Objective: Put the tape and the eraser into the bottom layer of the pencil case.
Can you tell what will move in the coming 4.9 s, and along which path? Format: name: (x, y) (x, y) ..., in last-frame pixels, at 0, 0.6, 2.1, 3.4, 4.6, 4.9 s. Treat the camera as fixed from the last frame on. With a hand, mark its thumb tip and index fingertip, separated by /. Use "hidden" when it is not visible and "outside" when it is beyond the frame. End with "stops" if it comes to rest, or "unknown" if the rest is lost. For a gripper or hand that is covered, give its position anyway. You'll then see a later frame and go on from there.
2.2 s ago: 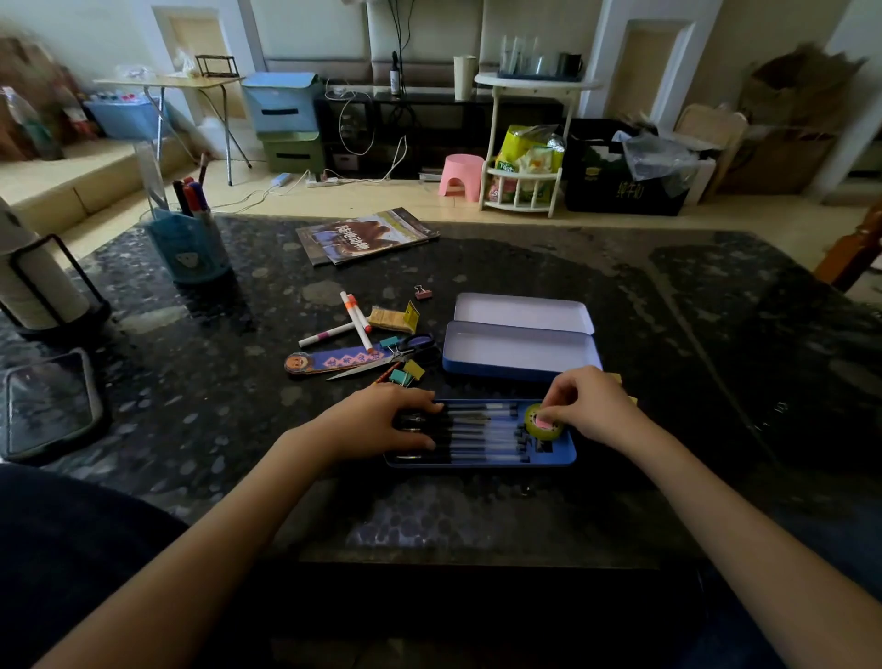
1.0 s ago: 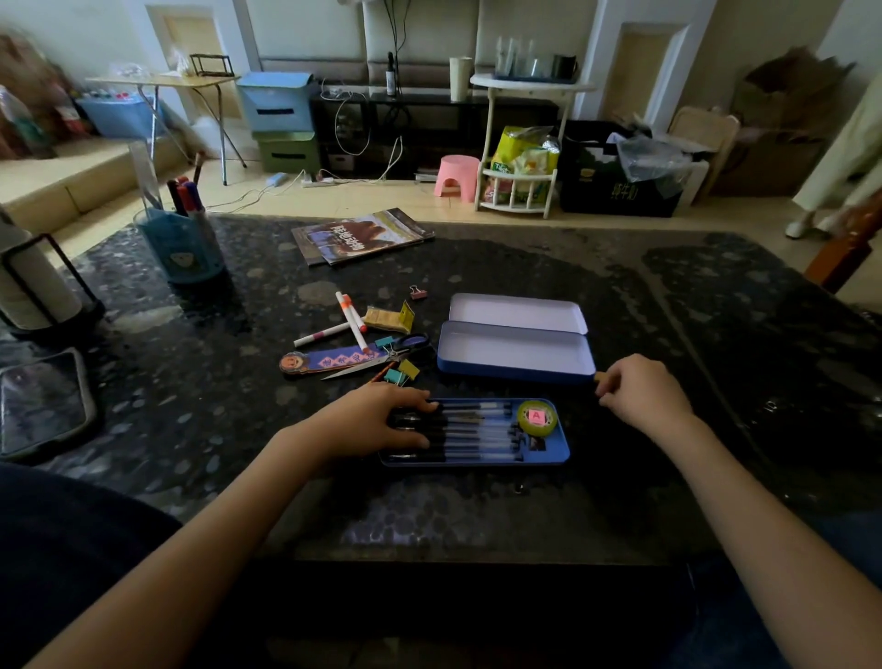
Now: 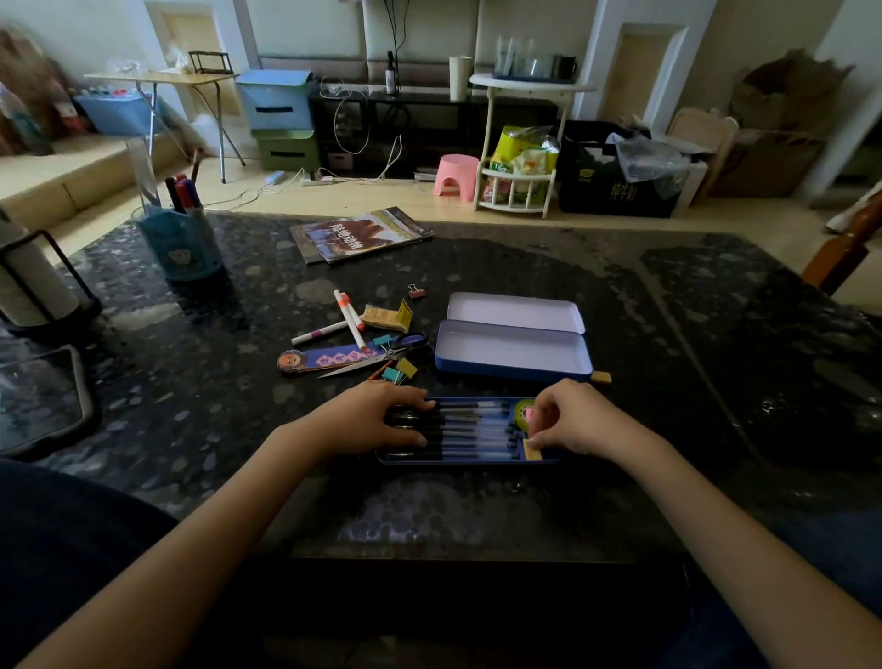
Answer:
small tan eraser: (601, 377) hidden (548, 449) hidden (547, 450) (547, 450)
red pencil: (378, 371) (378, 371) (378, 371) (378, 371) (401, 367) (442, 385)
left hand: (425, 435)/(438, 398) (426, 437)/(438, 398) (427, 436)/(439, 400) (424, 438)/(438, 398) (380, 361)/(378, 361) (419, 386)/(423, 389)
right hand: (522, 444)/(527, 435) (599, 382)/(596, 375) (542, 446)/(547, 437) (520, 450)/(540, 432) (491, 405)/(489, 407) (481, 402)/(484, 379)

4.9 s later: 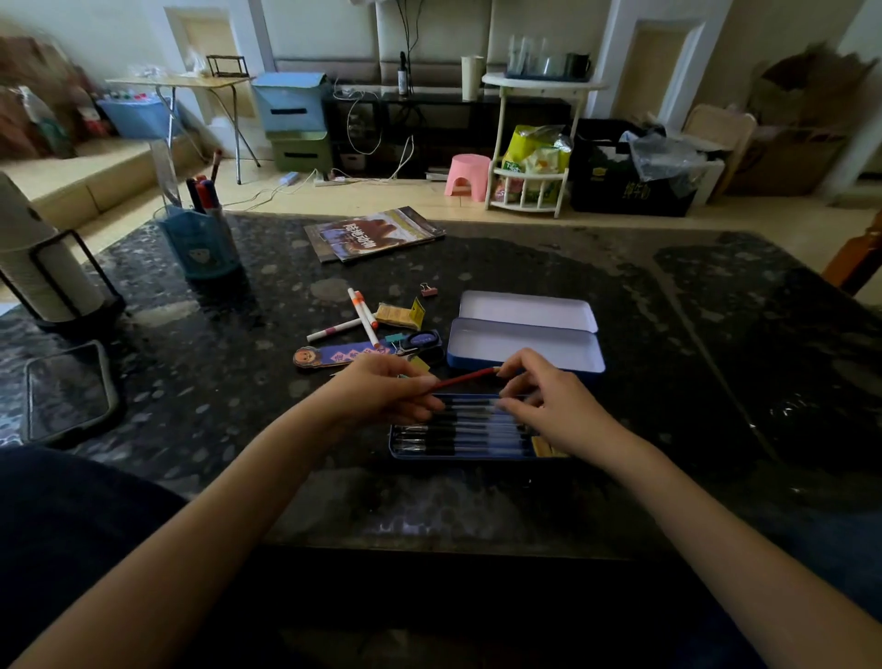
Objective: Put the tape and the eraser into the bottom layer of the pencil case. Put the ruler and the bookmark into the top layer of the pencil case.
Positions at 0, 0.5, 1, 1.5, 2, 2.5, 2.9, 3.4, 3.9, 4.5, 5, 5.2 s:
red pencil: (455, 381) (463, 401) (452, 447) (448, 452) (447, 454) (447, 454) (455, 448) hidden hidden hidden hidden hidden
blue pencil case tray with pens: (481, 428) (481, 428) (481, 428) (481, 428) (481, 428) (479, 427) (479, 419) (583, 357) (668, 389) stops
blue tin pencil case base: (525, 346) (525, 346) (525, 346) (525, 346) (525, 346) (525, 346) (525, 346) (525, 346) (525, 346) (525, 346) (535, 391) (537, 418)
yellow binder clip: (419, 364) (419, 364) (419, 364) (419, 364) (419, 364) (419, 364) (428, 373) (437, 382) (445, 390) (442, 391) (435, 390) (432, 390)
left hand: (432, 382)/(435, 385) (442, 413)/(443, 409) (425, 453)/(427, 438) (417, 447)/(423, 441) (408, 440)/(415, 426) (417, 464)/(430, 385) (421, 449)/(436, 375) (433, 412)/(436, 353) (442, 396)/(442, 377) (439, 393)/(437, 378) (410, 374)/(405, 372) (418, 381)/(412, 378)
right hand: (492, 398)/(496, 375) (492, 389)/(495, 382) (483, 447)/(482, 443) (476, 452)/(473, 445) (479, 435)/(472, 397) (482, 459)/(478, 375) (488, 459)/(482, 373) (559, 377)/(611, 319) (635, 394)/(706, 361) (579, 376)/(594, 334) (551, 419)/(565, 423) (559, 453)/(574, 454)

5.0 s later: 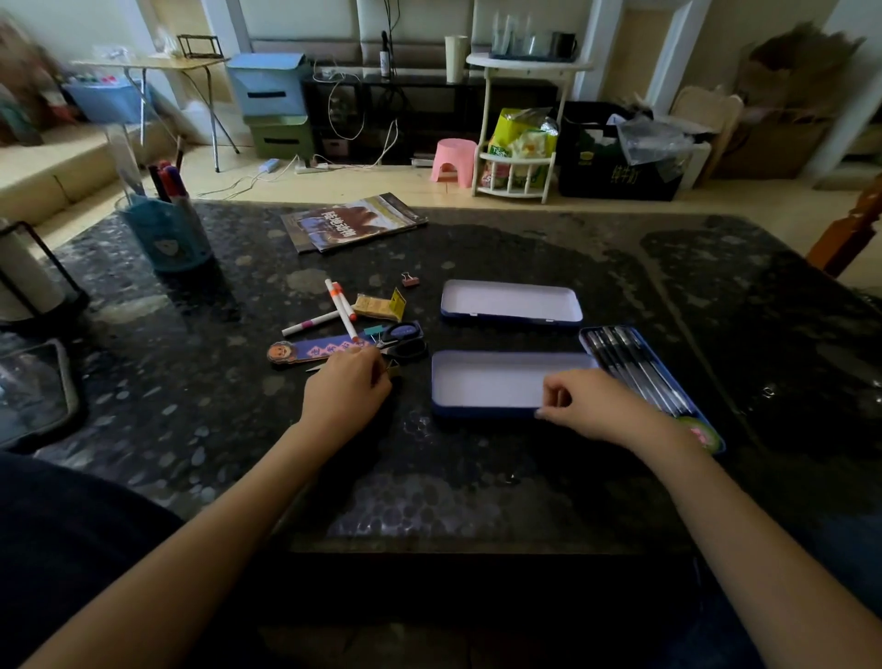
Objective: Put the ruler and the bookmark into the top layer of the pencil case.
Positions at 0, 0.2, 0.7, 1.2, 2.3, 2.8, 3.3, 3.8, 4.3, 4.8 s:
blue tin pencil case base: (515, 383) (517, 411) (516, 420) stops
purple bookmark: (328, 348) (328, 348) (328, 348) (336, 345) (412, 306) (477, 367) (506, 352) (527, 403) (509, 434) (511, 444)
green bookmark: hidden hidden hidden hidden (421, 331) (476, 390) (457, 361) (408, 356) (407, 342) (445, 363)
red bookmark with gold lettering: hidden hidden hidden hidden (428, 348) (491, 410) (454, 377) (412, 335) (413, 327) (457, 349)
left hand: (389, 368)/(383, 365) (396, 374)/(390, 371) (386, 370)/(383, 365) (313, 340)/(313, 315) (372, 327)/(376, 313) (450, 374)/(458, 348) (409, 345)/(417, 330) (367, 324)/(374, 311) (365, 322)/(367, 312) (404, 337)/(406, 324)
right hand: (533, 411)/(548, 415) (541, 445)/(556, 446) (525, 451)/(530, 455) (509, 408)/(517, 421) (509, 366)/(502, 342) (500, 375)/(505, 372) (530, 352)/(532, 352) (541, 401)/(525, 377) (515, 432)/(507, 413) (503, 429)/(500, 421)

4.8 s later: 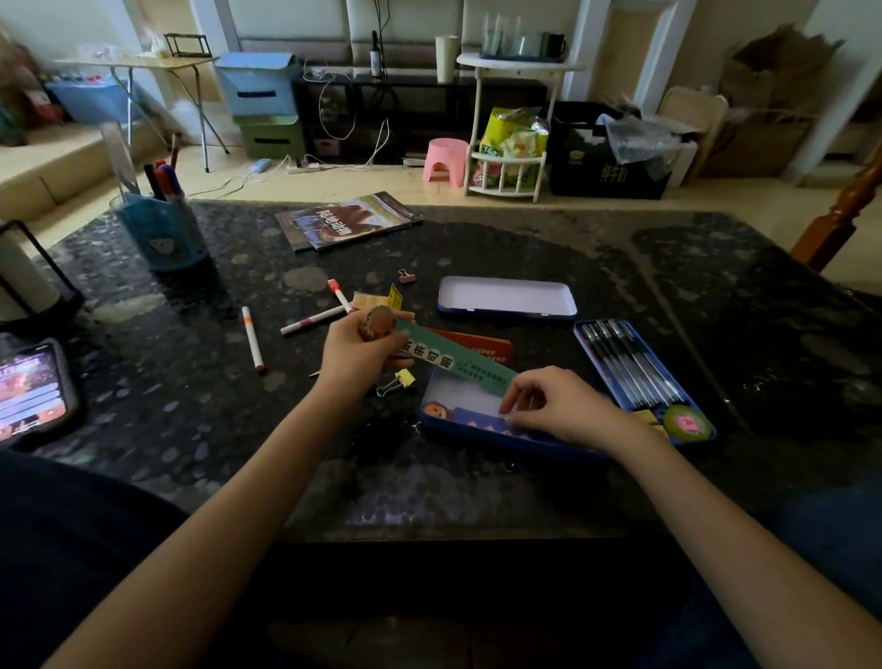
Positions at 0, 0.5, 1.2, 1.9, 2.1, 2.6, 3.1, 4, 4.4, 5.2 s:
green bookmark: (446, 356) (471, 355) (524, 351) (513, 406) (518, 392) (520, 416) (513, 428) (514, 428) hidden hidden
red bookmark with gold lettering: (458, 342) (446, 341) (431, 339) (397, 311) (398, 312) (404, 315) (416, 324) (513, 353) (513, 423) (510, 427)
pale pink bookmark: hidden hidden hidden hidden hidden hidden hidden (468, 364) (435, 329) (451, 353)
orange bookmark: hidden hidden hidden hidden hidden hidden hidden hidden (461, 316) (479, 350)
left hand: (405, 331)/(407, 318) (439, 338)/(434, 330) (389, 316)/(397, 299) (354, 295)/(362, 282) (354, 295)/(362, 284) (361, 298)/(368, 288) (372, 305)/(380, 294) (437, 342)/(452, 333) (390, 311)/(405, 304) (407, 313)/(419, 318)
right hand: (503, 420)/(501, 412) (505, 372)/(514, 365) (564, 356)/(553, 352) (541, 396)/(538, 397) (546, 381)/(543, 382) (540, 401)/(537, 403) (533, 431)/(538, 423) (532, 355)/(533, 361) (521, 416)/(527, 415) (506, 400)/(516, 386)

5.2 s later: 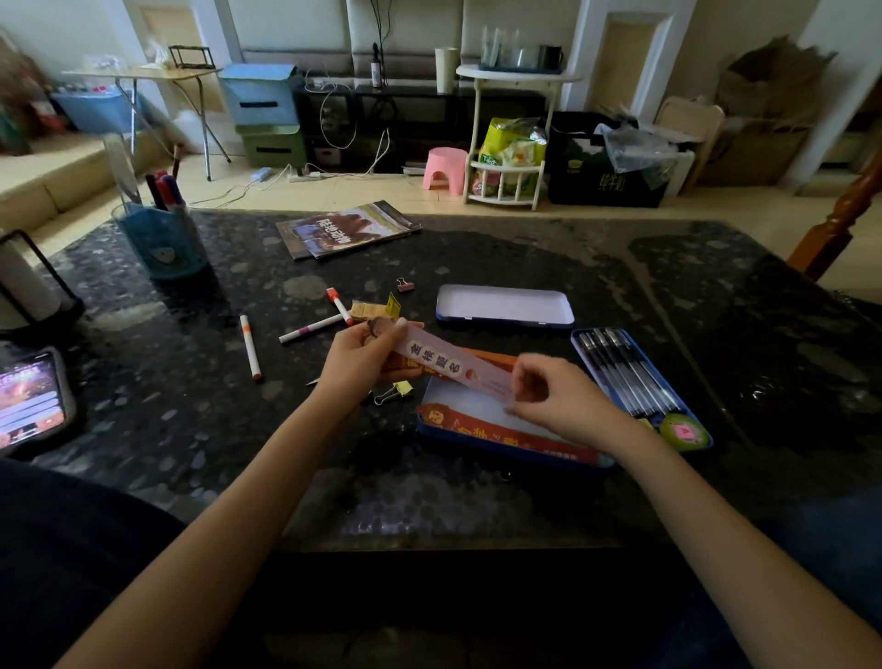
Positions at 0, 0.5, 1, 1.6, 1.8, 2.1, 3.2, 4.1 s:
pale pink bookmark: (448, 361) (468, 383) (466, 372) (486, 392) (498, 430) (501, 433) (508, 440) (508, 440)
dark red bookmark with gold lettering: hidden hidden (483, 399) (398, 360) (422, 367) (430, 369) (439, 360) (472, 373)
orange bookmark: (475, 359) (489, 377) hidden hidden hidden hidden hidden (445, 395)
left hand: (405, 322)/(416, 327) (426, 331)/(435, 341) (433, 357)/(443, 339) (378, 323)/(378, 316) (376, 322)/(375, 321) (386, 325)/(384, 327) (391, 320)/(390, 322) (403, 326)/(400, 329)
right hand: (503, 409)/(513, 395) (481, 394)/(507, 378) (515, 366)/(508, 367) (520, 378)/(510, 382) (525, 419)/(513, 420) (520, 429)/(524, 419) (490, 394)/(519, 394) (517, 371)/(507, 376)

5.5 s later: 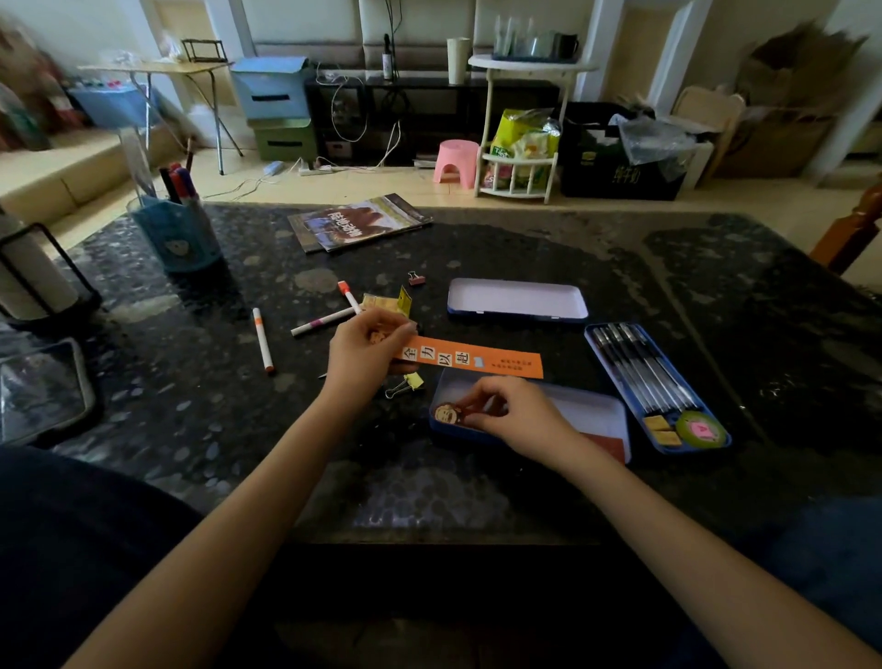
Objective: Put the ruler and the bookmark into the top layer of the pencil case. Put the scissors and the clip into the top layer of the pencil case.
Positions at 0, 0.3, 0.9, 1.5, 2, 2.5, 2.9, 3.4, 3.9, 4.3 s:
orange bookmark: (462, 357) (467, 359) (486, 367) (524, 418) (521, 432) (510, 433) stops
left hand: (412, 324)/(412, 323) (418, 326)/(417, 325) (448, 352)/(447, 344) (483, 401)/(496, 387) (496, 425)/(490, 413) (492, 443)/(473, 420) (411, 372)/(414, 359) (409, 369)/(394, 367) (406, 372)/(396, 363) (417, 338)/(408, 324)
right hand: (463, 416)/(456, 405) (461, 405)/(453, 406) (517, 356)/(526, 349) (522, 402)/(530, 399) (510, 421)/(520, 417) (525, 394)/(538, 416) (520, 383)/(531, 402) (519, 376)/(529, 393) (506, 382)/(512, 398) (505, 383)/(509, 395)

